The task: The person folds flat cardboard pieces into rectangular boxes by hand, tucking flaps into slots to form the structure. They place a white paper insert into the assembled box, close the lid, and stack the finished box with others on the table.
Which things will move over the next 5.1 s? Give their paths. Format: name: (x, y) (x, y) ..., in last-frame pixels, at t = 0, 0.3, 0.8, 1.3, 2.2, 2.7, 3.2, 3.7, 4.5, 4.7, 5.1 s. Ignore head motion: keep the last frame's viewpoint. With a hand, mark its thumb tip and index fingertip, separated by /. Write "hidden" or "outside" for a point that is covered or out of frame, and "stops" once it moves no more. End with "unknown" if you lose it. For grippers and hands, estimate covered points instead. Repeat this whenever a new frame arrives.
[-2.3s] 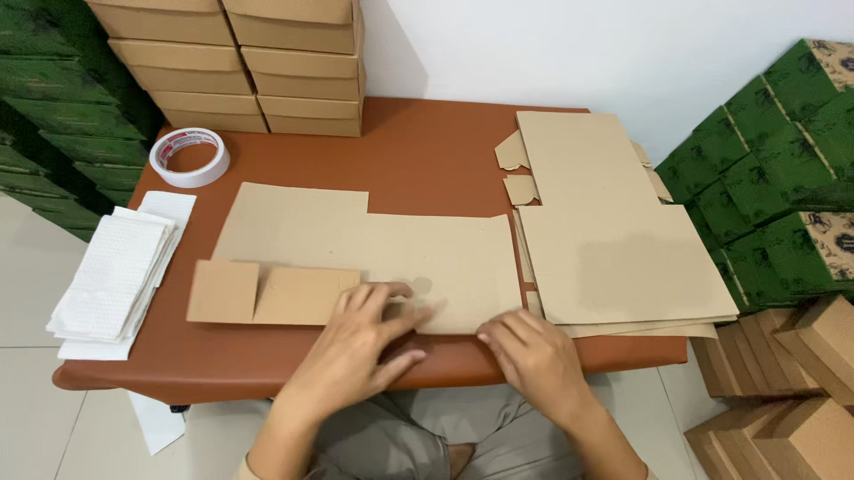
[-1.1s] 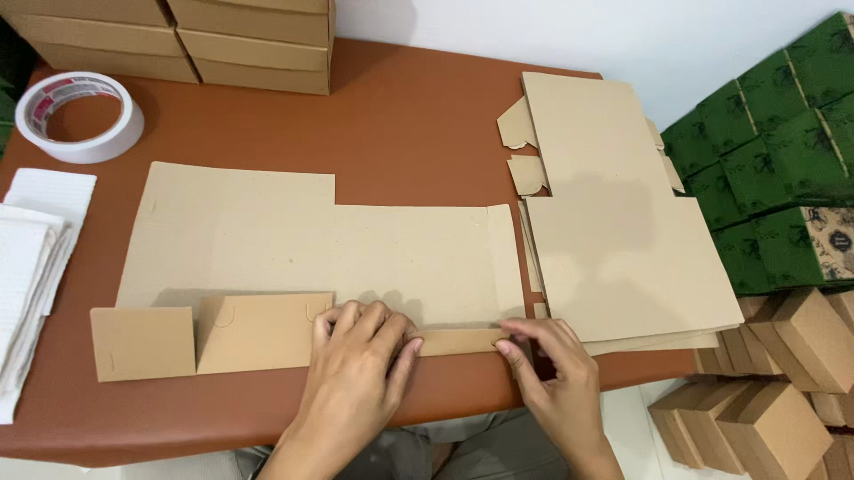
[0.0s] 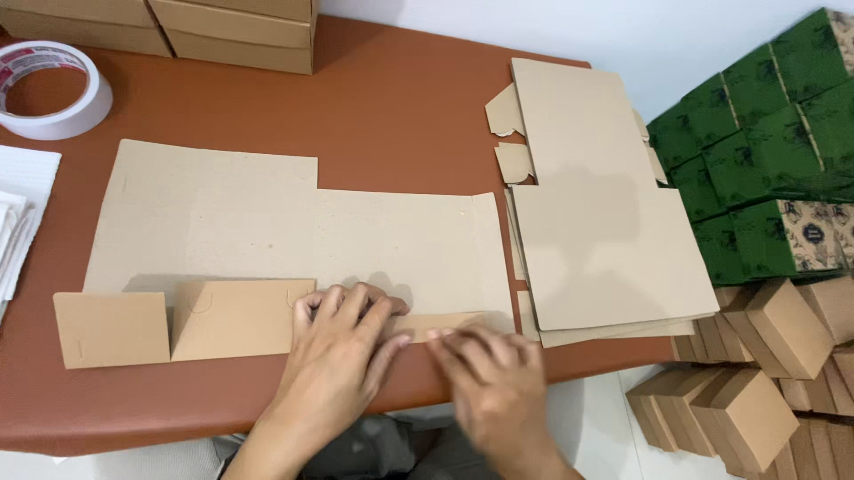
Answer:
brown cardboard box blank: (307, 256) (313, 265) (334, 260) (331, 250) (327, 252) (415, 395) (418, 399) (345, 329) (333, 293) stops
left hand: (405, 336)/(400, 312) (411, 342)/(400, 325) (449, 383)/(478, 358) (469, 384)/(499, 348) (486, 399)/(500, 334) unknown
right hand: (448, 361)/(428, 333) (500, 389)/(493, 337) (516, 366)/(509, 364) (518, 368)/(507, 355) (551, 390)/(533, 368) (519, 389)/(545, 335) (527, 319)/(515, 321) (432, 419)/(408, 395) (446, 320)/(472, 284) (446, 319)/(472, 276) (463, 353)/(445, 334)

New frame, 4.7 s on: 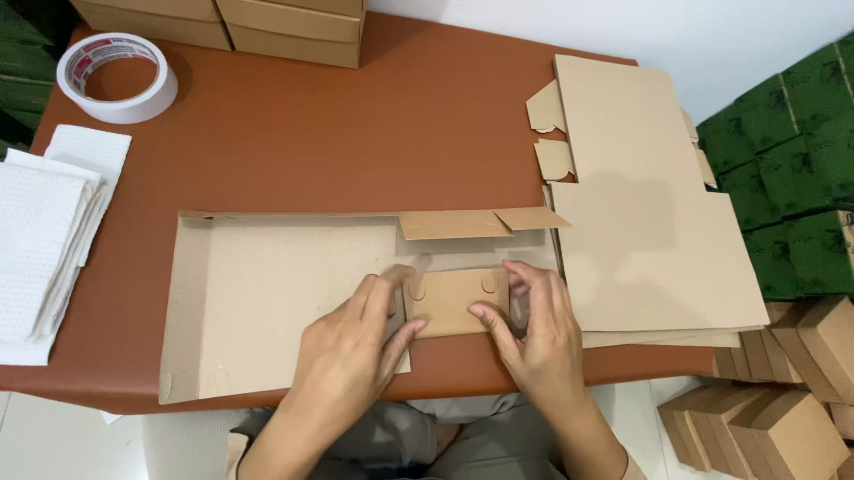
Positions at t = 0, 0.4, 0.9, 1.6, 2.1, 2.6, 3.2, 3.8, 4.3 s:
brown cardboard box blank: (367, 273) (366, 274) (359, 273) (366, 287) (356, 277) (348, 282) (345, 278) (362, 281) (455, 293)
left hand: (421, 319)/(402, 282) (405, 303)/(407, 298) (403, 304)/(403, 306) (465, 350)/(463, 317) (478, 364)/(481, 346) (468, 360)/(487, 338) (472, 359)/(483, 339) (478, 385)/(499, 339) (409, 404)/(402, 336)
right hand: (477, 308)/(505, 267) (492, 343)/(475, 323) (427, 356)/(406, 335) (552, 381)/(532, 346) (530, 367)/(528, 341) (524, 361)/(516, 343) (575, 366)/(547, 349) (550, 351)/(564, 334) (584, 337)/(621, 320)

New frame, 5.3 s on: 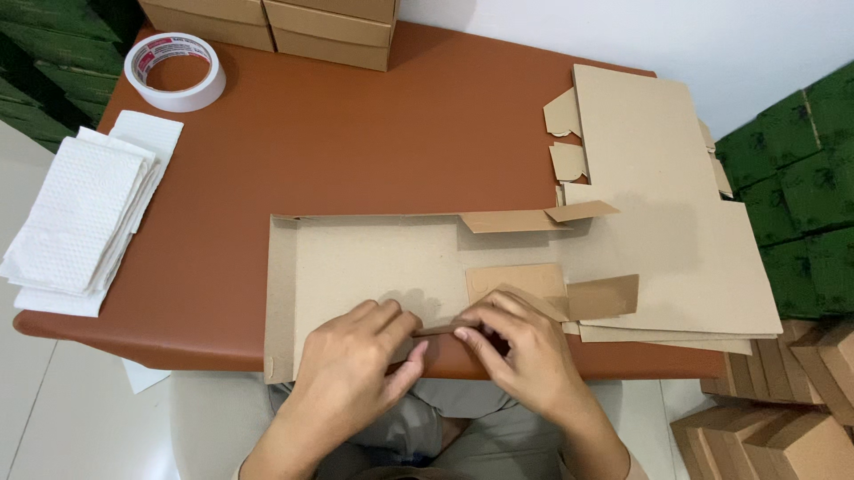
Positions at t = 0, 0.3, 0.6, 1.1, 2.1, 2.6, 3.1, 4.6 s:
brown cardboard box blank: (467, 267) (466, 263) (463, 262) (463, 263) (430, 265) (418, 266) (410, 270) (465, 268)
left hand: (422, 341)/(407, 336) (420, 320)/(409, 321) (419, 317)/(416, 318) (399, 338)/(397, 318) (314, 326)/(303, 322) (293, 323)/(295, 332) (250, 366)/(257, 350) (263, 328)/(255, 323)
right hand: (457, 328)/(458, 326) (456, 323)/(462, 308) (468, 345)/(451, 326) (464, 348)/(442, 328) (387, 324)/(384, 316) (337, 365)/(318, 340) (279, 358)/(277, 348) (628, 332)/(667, 295)

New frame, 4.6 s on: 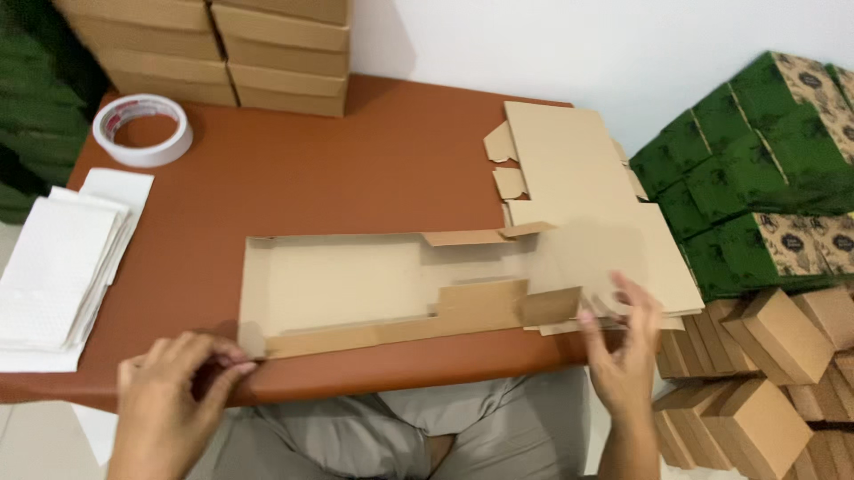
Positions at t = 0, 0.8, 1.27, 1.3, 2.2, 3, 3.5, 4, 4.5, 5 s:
brown cardboard box blank: (434, 283) (399, 259) (400, 266) (400, 265) (356, 258) (354, 262) (338, 266) (340, 261) (416, 258) (420, 250)
left hand: (247, 365)/(238, 361) (428, 300)/(431, 309) (461, 329)/(461, 336) (463, 330)/(463, 335) (459, 330)/(453, 351) (457, 326)/(451, 356) (447, 336)/(455, 334) (434, 339)/(450, 351) (324, 329)/(352, 327) (435, 376)/(444, 368)
right hand: (578, 321)/(605, 285) (523, 347)/(532, 355) (501, 325)/(494, 325) (497, 321)/(491, 322) (478, 311)/(469, 316) (478, 320)/(469, 324) (465, 322)/(477, 331) (507, 293)/(476, 289) (503, 304)/(482, 306) (459, 316)/(413, 308)

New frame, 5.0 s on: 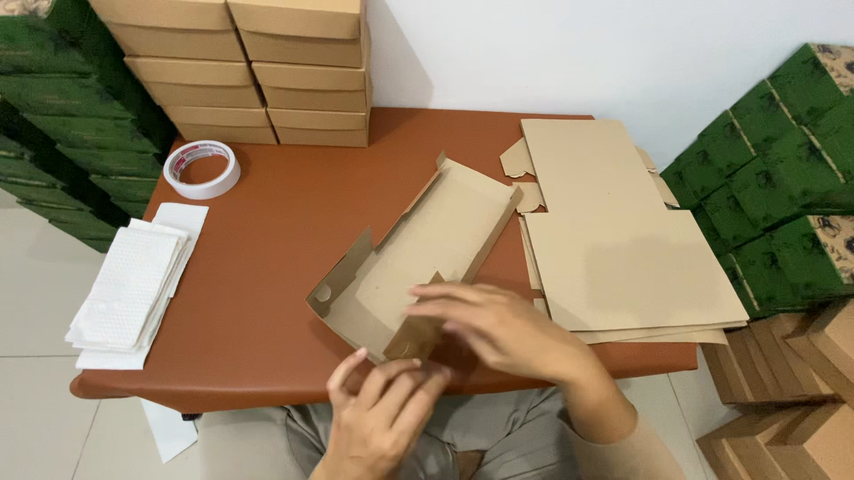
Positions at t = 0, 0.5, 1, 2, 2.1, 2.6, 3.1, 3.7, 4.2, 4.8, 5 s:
brown cardboard box blank: (416, 260) (412, 268) (412, 269) (410, 264) (411, 264) (409, 253) (402, 247) (399, 247) (398, 247) (388, 246) (392, 240)
left hand: (432, 380)/(439, 372) (395, 382)/(403, 369) (366, 372)/(364, 371) (360, 335)/(341, 308) (366, 334)/(349, 307) (356, 337)/(352, 328) (360, 321)/(347, 335) (358, 321)/(358, 330) (361, 320)/(356, 335) (353, 338)/(350, 340) (347, 338)/(343, 341)
right hand: (456, 322)/(410, 315) (434, 339)/(426, 341) (468, 346)/(459, 345) (445, 355)/(442, 365) (447, 357)/(440, 361) (416, 334)/(406, 341) (381, 328)/(381, 333) (382, 336)/(383, 345) (387, 329)/(388, 346) (376, 302)/(365, 302) (359, 323)/(368, 330)

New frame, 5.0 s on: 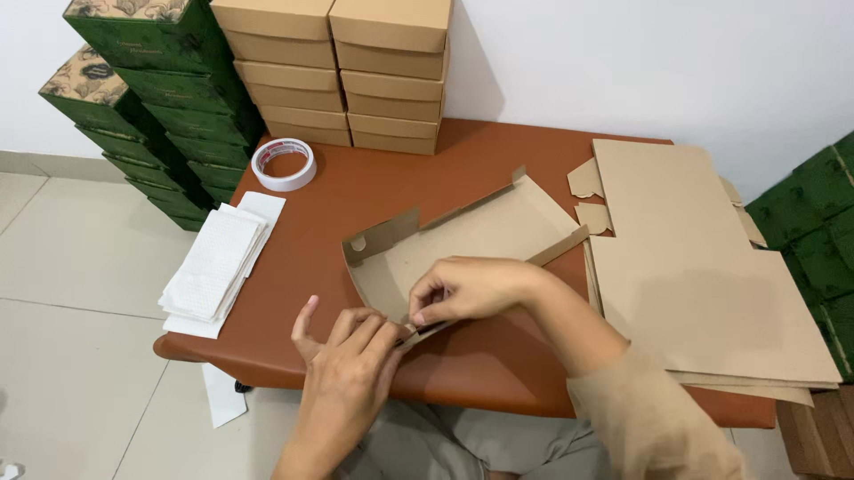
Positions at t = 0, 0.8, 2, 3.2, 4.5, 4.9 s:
brown cardboard box blank: (456, 249) (450, 263) (450, 263) (438, 266) (425, 270) (422, 270)
left hand: (403, 339)/(399, 341) (389, 327)/(384, 334) (448, 317)/(451, 322) (409, 325)/(405, 334) (413, 337)/(422, 352) (415, 335)/(419, 343)
right hand: (414, 326)/(422, 334) (511, 271)/(503, 268) (482, 298)/(469, 304) (507, 284)/(476, 265) (448, 314)/(442, 315) (442, 313)/(435, 313)

